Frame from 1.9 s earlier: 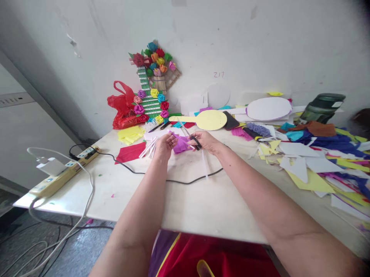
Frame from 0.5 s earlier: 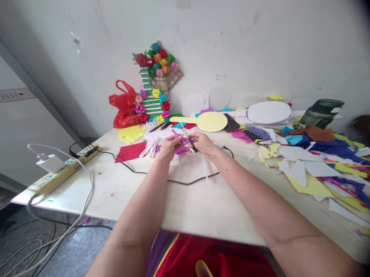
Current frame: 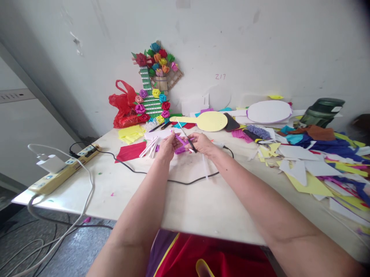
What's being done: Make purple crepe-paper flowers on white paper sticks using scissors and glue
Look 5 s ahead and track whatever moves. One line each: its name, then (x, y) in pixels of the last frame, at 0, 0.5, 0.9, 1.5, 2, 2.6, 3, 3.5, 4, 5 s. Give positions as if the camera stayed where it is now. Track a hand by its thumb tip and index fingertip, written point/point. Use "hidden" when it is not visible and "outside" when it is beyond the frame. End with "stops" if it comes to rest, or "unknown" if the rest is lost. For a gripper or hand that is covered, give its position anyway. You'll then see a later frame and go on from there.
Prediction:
black-handled scissors: (190, 142) (193, 140) (196, 140) (198, 142) (198, 142) (198, 143) (198, 142) (197, 143) (198, 140) (195, 137)
purple paper-wrapped stick: (180, 140) (175, 142) (176, 145) (179, 147) (179, 148) (178, 149) (178, 149) (178, 148) (178, 147) (181, 137)
left hand: (176, 130)/(180, 134) (177, 130)/(180, 133) (181, 132)/(184, 135) (185, 137)/(187, 141) (186, 137)/(186, 143) (186, 138)/(185, 145) (186, 137)/(186, 143) (185, 137)/(186, 143) (185, 137)/(186, 140) (175, 131)/(172, 133)
right hand: (184, 148)/(186, 141) (186, 140)/(190, 143) (189, 141)/(195, 144) (190, 144)/(197, 146) (191, 145)/(197, 146) (189, 147)/(197, 146) (190, 146)/(197, 146) (189, 146)/(196, 146) (191, 143)/(195, 143) (187, 140)/(193, 135)

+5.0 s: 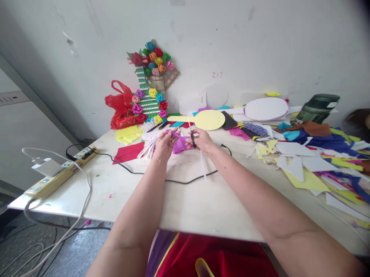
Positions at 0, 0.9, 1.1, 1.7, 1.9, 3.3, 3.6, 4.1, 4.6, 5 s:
black-handled scissors: (192, 136) (197, 135) (196, 133) (195, 134) (192, 138) (186, 143) stops
purple paper-wrapped stick: (178, 136) (173, 138) (173, 137) (168, 136) stops
right hand: (184, 140)/(190, 134) (189, 136)/(194, 132) (188, 136)/(193, 131) (187, 133)/(191, 134) (186, 133)/(189, 139) (180, 138)/(182, 145) stops

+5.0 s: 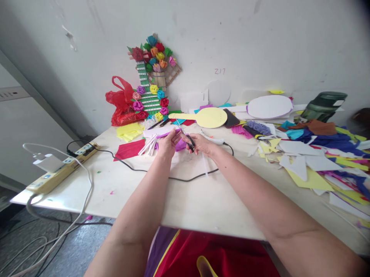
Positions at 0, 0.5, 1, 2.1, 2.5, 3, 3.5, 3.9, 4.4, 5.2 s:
black-handled scissors: (188, 139) (188, 139) (188, 139) (220, 128) (223, 132) (227, 136) (232, 140) stops
purple paper-wrapped stick: (168, 134) (168, 135) (169, 134) (171, 132) (177, 130) (187, 130) (193, 135) (191, 136) (189, 133) (167, 129)
left hand: (175, 129)/(175, 128) (175, 130)/(175, 129) (174, 130)/(175, 129) (178, 130)/(179, 131) (183, 131)/(182, 132) (188, 134)/(187, 137) (192, 139)/(188, 144) (189, 138)/(187, 141) (184, 135)/(183, 136) (164, 134)/(164, 132)
right hand: (181, 137)/(185, 143) (180, 137)/(185, 143) (178, 139)/(186, 143) (217, 133)/(223, 132) unknown

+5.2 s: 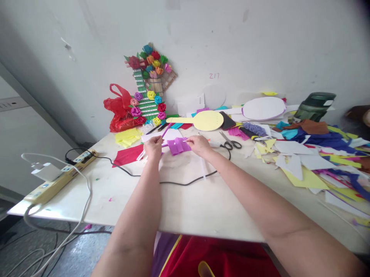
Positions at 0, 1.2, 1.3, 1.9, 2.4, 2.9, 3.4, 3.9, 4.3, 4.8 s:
purple crepe-paper sheet: (179, 146) (179, 146) (179, 146) (179, 146) (179, 146) (179, 146) (179, 146) (179, 146) (186, 142) (182, 139)
left hand: (162, 138)/(162, 137) (154, 139)/(156, 138) (157, 139)/(158, 138) (176, 147)/(175, 143) (179, 148)/(177, 146) (185, 146)/(183, 145) (183, 147)/(178, 144) (177, 150)/(177, 144) (175, 148)/(177, 145) (170, 136)/(171, 135)
right hand: (188, 142)/(185, 143) (176, 143)/(174, 144) (177, 142)/(175, 143) (185, 140)/(183, 139) (190, 136)/(187, 135) (224, 127)/(222, 127) (232, 128)/(232, 127) (230, 126)/(228, 124) (221, 126)/(218, 128) (204, 133)/(200, 131)

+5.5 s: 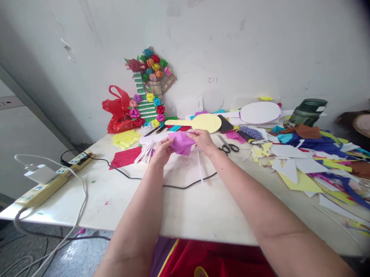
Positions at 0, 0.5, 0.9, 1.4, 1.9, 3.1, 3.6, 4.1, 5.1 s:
purple crepe-paper sheet: (182, 143) (184, 148) (182, 152) (183, 152) (185, 150) (186, 153) stops
white paper stick: hidden hidden hidden hidden (147, 133) (176, 139) (183, 139) (183, 143) (181, 142)
left hand: (173, 139)/(174, 140) (173, 137)/(173, 144) (149, 147)/(148, 146) (146, 150)/(146, 150) (144, 136)/(147, 140) (176, 142)/(175, 141) (177, 143)/(176, 145) (178, 146)/(177, 146) (172, 140)/(172, 137)
right hand: (187, 133)/(189, 138) (189, 133)/(190, 138) (186, 138)/(190, 142) (187, 139)/(191, 143) (192, 136)/(196, 139) (189, 140)/(192, 143) (189, 143)/(192, 145) (191, 146)/(187, 142) (191, 141)/(191, 139)

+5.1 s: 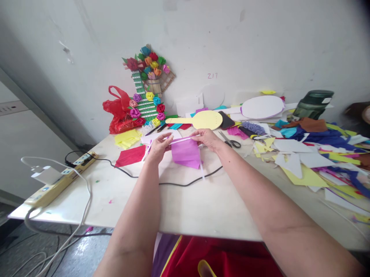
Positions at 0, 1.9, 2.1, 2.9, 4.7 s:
right hand: (191, 139)/(191, 137) (188, 135)/(190, 137) (188, 135)/(189, 137) (189, 129)/(189, 135) (189, 145)/(191, 146)

